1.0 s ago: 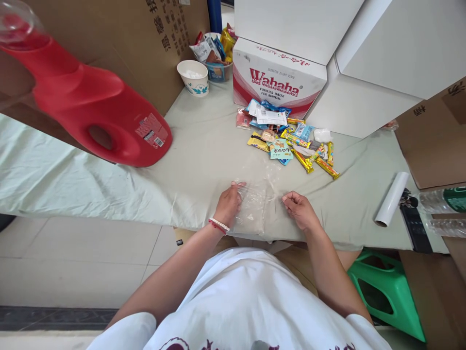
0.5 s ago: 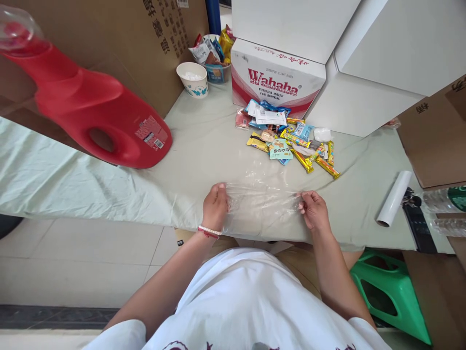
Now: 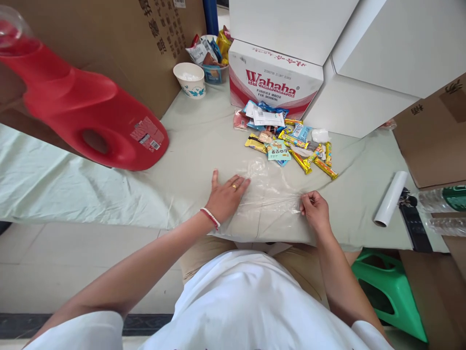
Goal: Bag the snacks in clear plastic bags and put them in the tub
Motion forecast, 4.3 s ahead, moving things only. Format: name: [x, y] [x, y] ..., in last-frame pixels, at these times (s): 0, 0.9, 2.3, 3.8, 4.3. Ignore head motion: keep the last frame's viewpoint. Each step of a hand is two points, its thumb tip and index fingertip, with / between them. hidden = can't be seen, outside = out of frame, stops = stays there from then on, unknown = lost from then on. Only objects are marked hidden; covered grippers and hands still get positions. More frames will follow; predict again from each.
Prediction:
clear plastic bag: [264, 202] [253, 193] [253, 193] [253, 182] [245, 179]
yellow snack packet with a dark stripe: [256, 145] [256, 145] [256, 187] [256, 185] [253, 181]
left hand: [240, 192]/[253, 184] [249, 200]/[243, 178] [242, 204]/[236, 180] [227, 185]/[224, 194] [225, 172]/[219, 187]
right hand: [301, 196]/[302, 200] [268, 136]/[270, 132] [258, 198]/[256, 180] [279, 178]/[277, 179] [260, 177]/[260, 172]

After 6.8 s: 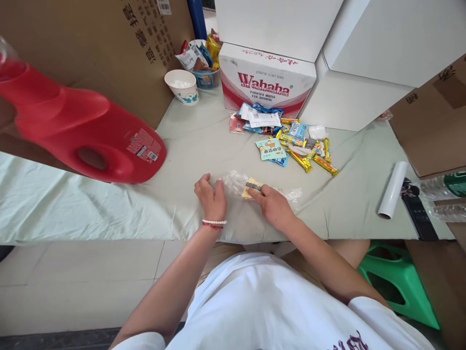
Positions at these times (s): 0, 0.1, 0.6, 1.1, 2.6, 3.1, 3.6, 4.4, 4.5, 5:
clear plastic bag: [256, 191] [257, 190] [260, 192] [262, 195] [371, 149] [375, 138] [381, 122] stops
yellow snack packet with a dark stripe: [253, 190] [253, 189] [256, 191] [263, 195] [372, 149] [376, 138] [381, 122] stops
clear plastic bag: [300, 151] [300, 151] [300, 151] [300, 151] [300, 151] [300, 151] [300, 151] [286, 180] [274, 194] [275, 203]
left hand: [223, 182]/[219, 179] [230, 181]/[225, 181] [251, 186]/[256, 176] [260, 191]/[251, 184] unknown
right hand: [260, 199]/[247, 191] [260, 200]/[247, 191] [266, 204]/[257, 188] [282, 196]/[282, 194] [382, 141]/[386, 142] unknown

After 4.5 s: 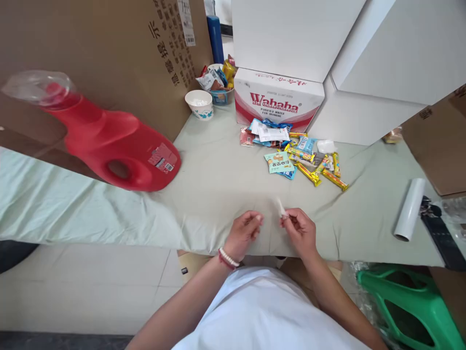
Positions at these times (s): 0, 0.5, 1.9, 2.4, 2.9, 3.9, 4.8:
clear plastic bag: [281, 208] [281, 217] [278, 216] [279, 217] [276, 215] [281, 221] [277, 225]
left hand: [263, 216]/[261, 220] [282, 224]/[278, 227] [268, 225]/[264, 221] [273, 230]/[273, 226] [274, 226]/[272, 229] [246, 210]/[243, 214] [257, 216]/[257, 217]
right hand: [285, 215]/[283, 214] [289, 217]/[285, 220] [300, 223]/[301, 225] [277, 227]/[274, 226] [278, 225]/[277, 226] [330, 227]/[330, 225] [276, 212]/[273, 210]

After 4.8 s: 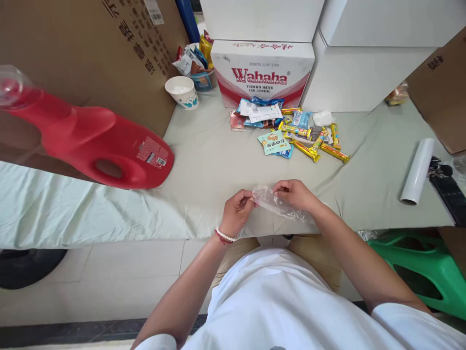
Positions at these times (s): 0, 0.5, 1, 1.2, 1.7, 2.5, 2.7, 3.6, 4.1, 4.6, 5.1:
clear plastic bag: [278, 204] [256, 185] [271, 195] [264, 193] [270, 182] [270, 190] [274, 193] [275, 202] [275, 190] [275, 193] [275, 188]
left hand: [255, 197]/[256, 198] [232, 182]/[246, 190] [257, 201]/[252, 195] [249, 204]/[239, 198] [267, 196]/[270, 197] [251, 192]/[250, 197] [258, 200]/[255, 204] [256, 182]/[258, 190] [254, 180]/[255, 188] [254, 181]/[250, 184] [274, 218]/[273, 218]
right hand: [276, 192]/[273, 190] [269, 190]/[261, 192] [283, 181]/[285, 187] [272, 170]/[279, 173] [277, 175]/[279, 174] [287, 196]/[289, 194] [294, 185]/[290, 187] [284, 188]/[283, 186] [284, 201]/[281, 198] [278, 218]/[275, 219] [277, 208]/[278, 211]

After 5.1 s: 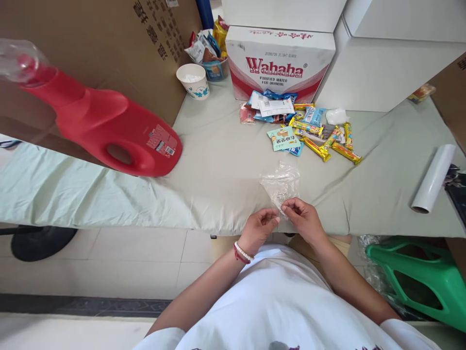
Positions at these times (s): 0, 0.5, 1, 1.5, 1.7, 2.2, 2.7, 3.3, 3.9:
clear plastic bag: [281, 187] [280, 186] [278, 186] [286, 198] [283, 203] [275, 200] [277, 202] [270, 188] [275, 191]
left hand: [280, 217]/[278, 216] [280, 208]/[274, 211] [273, 206]/[265, 213] [253, 205]/[246, 213] [248, 213]/[249, 200] [259, 199]/[263, 195] [247, 178]/[252, 193] [235, 176]/[246, 174] [260, 177]/[260, 167]
right hand: [282, 207]/[283, 210] [280, 210]/[279, 210] [277, 219]/[280, 206] [321, 195]/[322, 198] [318, 207]/[320, 201] [290, 187]/[289, 190] [304, 196]/[304, 189] [299, 167]/[298, 169] [297, 172]/[299, 174]

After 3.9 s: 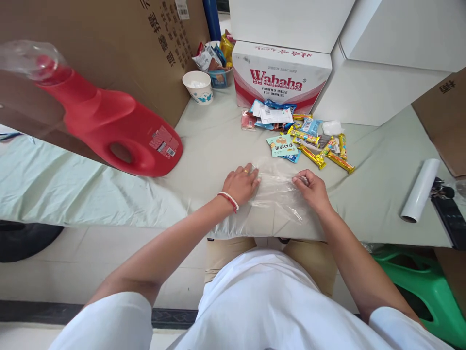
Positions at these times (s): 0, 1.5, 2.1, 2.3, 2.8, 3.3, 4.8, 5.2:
long white snack packet: [277, 117] [277, 117] [268, 112] [271, 108] [270, 111] [268, 192] [276, 191] [274, 191]
left hand: [259, 182]/[259, 172] [249, 185]/[250, 168] [248, 191]/[250, 175] [247, 191]/[250, 175] [251, 196]/[250, 176] [256, 206]/[249, 182] [245, 208]/[247, 215] [244, 185]/[242, 196]
right hand: [294, 179]/[296, 180] [291, 209]/[286, 197] [274, 124]/[274, 111] [273, 119]/[274, 107] [272, 128]/[277, 117] [280, 198]/[271, 184] [306, 199]/[300, 201] [293, 191]/[290, 183]

